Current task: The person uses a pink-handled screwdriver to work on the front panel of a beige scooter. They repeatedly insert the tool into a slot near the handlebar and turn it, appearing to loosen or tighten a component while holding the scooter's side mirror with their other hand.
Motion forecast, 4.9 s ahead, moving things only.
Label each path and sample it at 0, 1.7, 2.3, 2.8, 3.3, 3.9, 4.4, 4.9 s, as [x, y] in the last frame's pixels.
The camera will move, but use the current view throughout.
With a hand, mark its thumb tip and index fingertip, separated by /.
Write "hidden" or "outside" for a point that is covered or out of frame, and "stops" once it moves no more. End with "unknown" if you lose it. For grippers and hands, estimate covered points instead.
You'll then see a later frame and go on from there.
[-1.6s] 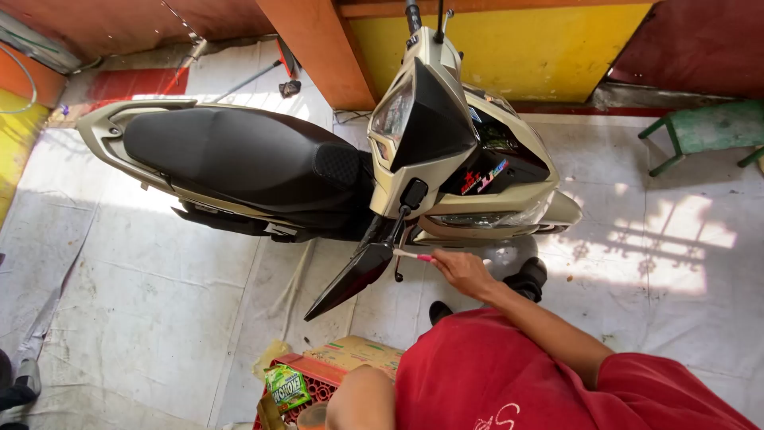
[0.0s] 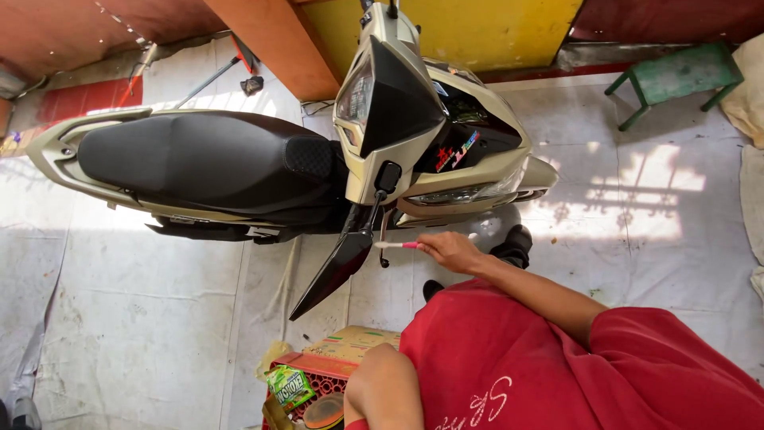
pink and white toothbrush-like tool: [408, 245] [415, 226] [412, 246] [415, 237] [415, 224] [411, 226] [417, 217] [410, 236]
right hand: [420, 247]/[422, 244] [424, 232]/[427, 231] [422, 246]/[424, 246] [422, 240]/[425, 238] [422, 231]/[424, 233] [422, 227]/[426, 228] [426, 220]/[429, 219] [421, 236]/[424, 235]

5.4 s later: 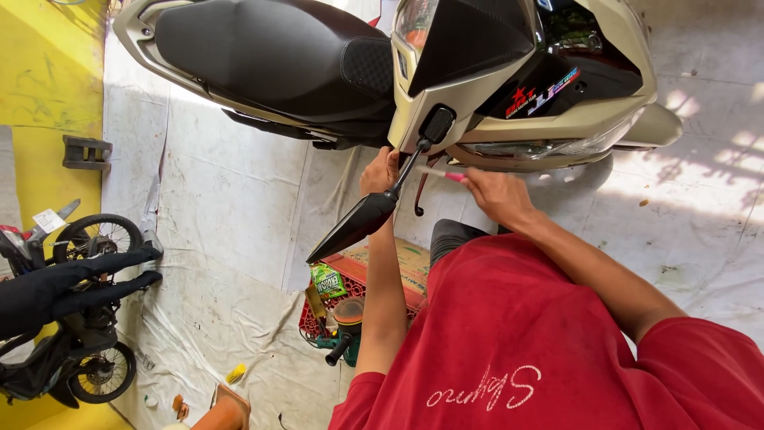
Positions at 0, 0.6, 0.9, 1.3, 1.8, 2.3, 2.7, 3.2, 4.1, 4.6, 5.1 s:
pink and white toothbrush-like tool: [451, 176] [456, 184] [463, 169] [455, 171] [448, 181] [455, 178] [449, 175] [458, 161] [450, 175] [442, 184] [438, 193]
left hand: [395, 150]/[390, 160] [396, 150]/[393, 156] [397, 147]/[391, 157] [392, 146]/[387, 158] [390, 144]/[389, 158] [392, 140]/[400, 162] [382, 138]/[398, 160] [390, 146]/[390, 159] [407, 161]/[408, 159] stops
right hand: [463, 178]/[470, 178] [467, 189]/[473, 186] [474, 177]/[479, 174] [466, 180]/[469, 177] [461, 184]/[467, 180] [471, 187]/[471, 177] [467, 186]/[465, 178] [471, 177]/[472, 169] [465, 188]/[466, 184] [459, 194]/[462, 189] [456, 197]/[459, 193]

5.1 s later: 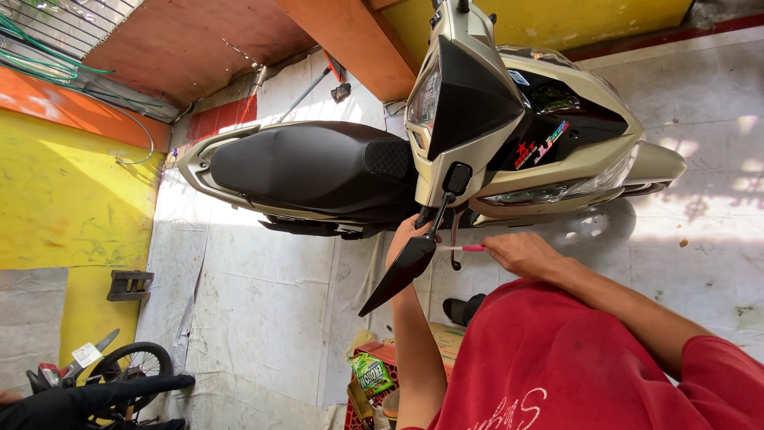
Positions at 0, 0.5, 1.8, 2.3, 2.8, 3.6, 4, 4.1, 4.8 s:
pink and white toothbrush-like tool: [470, 248] [477, 226] [473, 238] [473, 244] [477, 224] [477, 226] [476, 228] [472, 246] [473, 238]
right hand: [489, 249]/[490, 247] [494, 235]/[493, 230] [490, 246]/[489, 240] [492, 247]/[491, 243] [494, 234]/[492, 228] [493, 235]/[490, 228] [493, 238]/[492, 233] [490, 250]/[491, 247] [492, 245]/[492, 241]

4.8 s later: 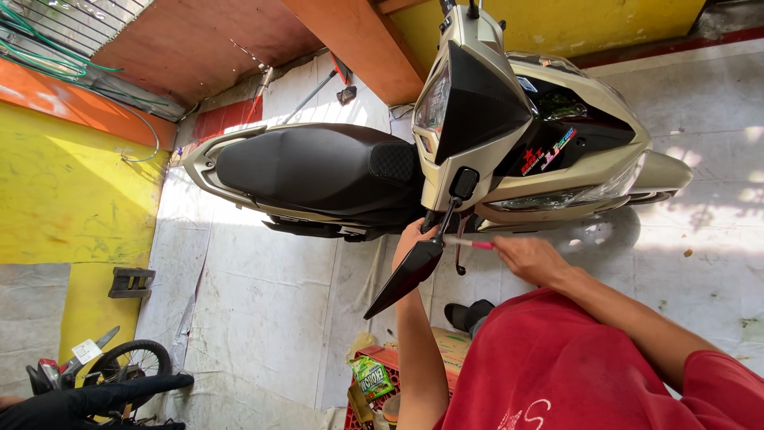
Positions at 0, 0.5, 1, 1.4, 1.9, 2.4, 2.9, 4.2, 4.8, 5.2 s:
pink and white toothbrush-like tool: [477, 244] [479, 247] [482, 233] [483, 232] [478, 250] [486, 229] [477, 241] [481, 236] [479, 241] [481, 243]
left hand: [442, 226]/[441, 229] [442, 228]/[439, 231] [443, 227]/[439, 232] [443, 228]/[439, 231] [442, 230]/[438, 231] [441, 225]/[442, 228] [438, 223]/[439, 228] [437, 248]/[440, 232] [450, 220]/[453, 219] [450, 221]/[452, 216]
right hand: [497, 252]/[497, 248] [498, 252]/[500, 248] [499, 243]/[499, 238] [500, 243]/[499, 240] [498, 254]/[498, 249] [503, 238]/[503, 233] [496, 249]/[496, 246] stops

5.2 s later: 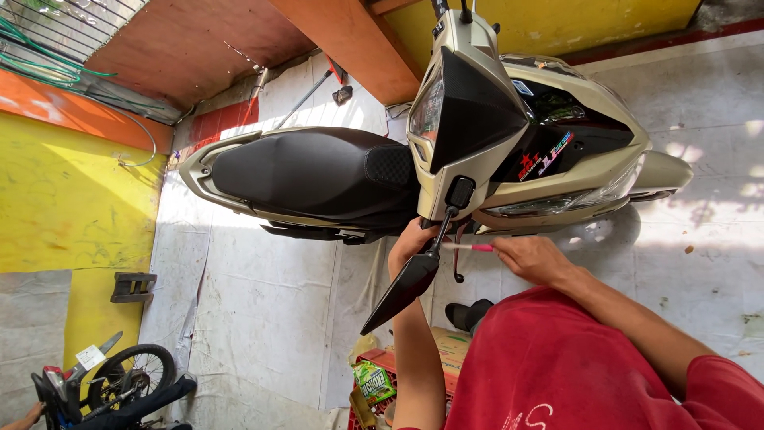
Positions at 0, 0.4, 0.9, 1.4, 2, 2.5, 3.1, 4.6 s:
pink and white toothbrush-like tool: [477, 247] [486, 238] [483, 237] [479, 250] [481, 236] [490, 236] [485, 239] [486, 248]

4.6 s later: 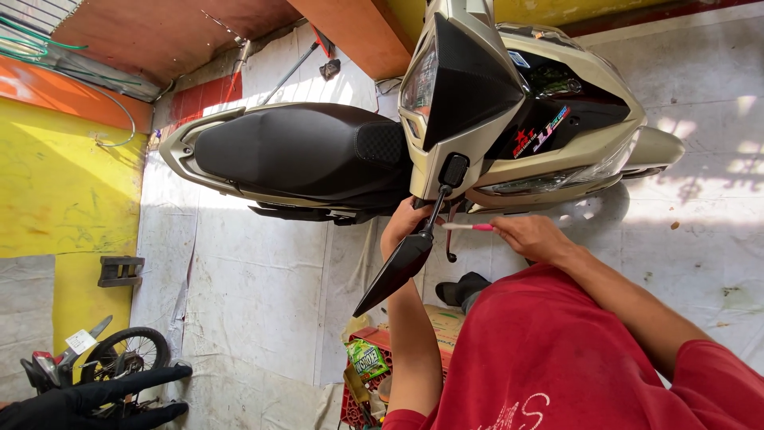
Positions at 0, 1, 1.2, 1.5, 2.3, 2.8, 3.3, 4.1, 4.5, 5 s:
pink and white toothbrush-like tool: [479, 227] [476, 227] [483, 208] [479, 217] [484, 208] [479, 215] [474, 224] [477, 214] [479, 212] [470, 231]
right hand: [496, 231]/[495, 227] [493, 230]/[494, 227] [499, 214]/[497, 208] [495, 225]/[494, 222] [497, 218]/[497, 213] [493, 225]/[494, 223] [491, 228]/[491, 225] [492, 222]/[491, 217] [494, 222]/[492, 216] [489, 232]/[492, 230]

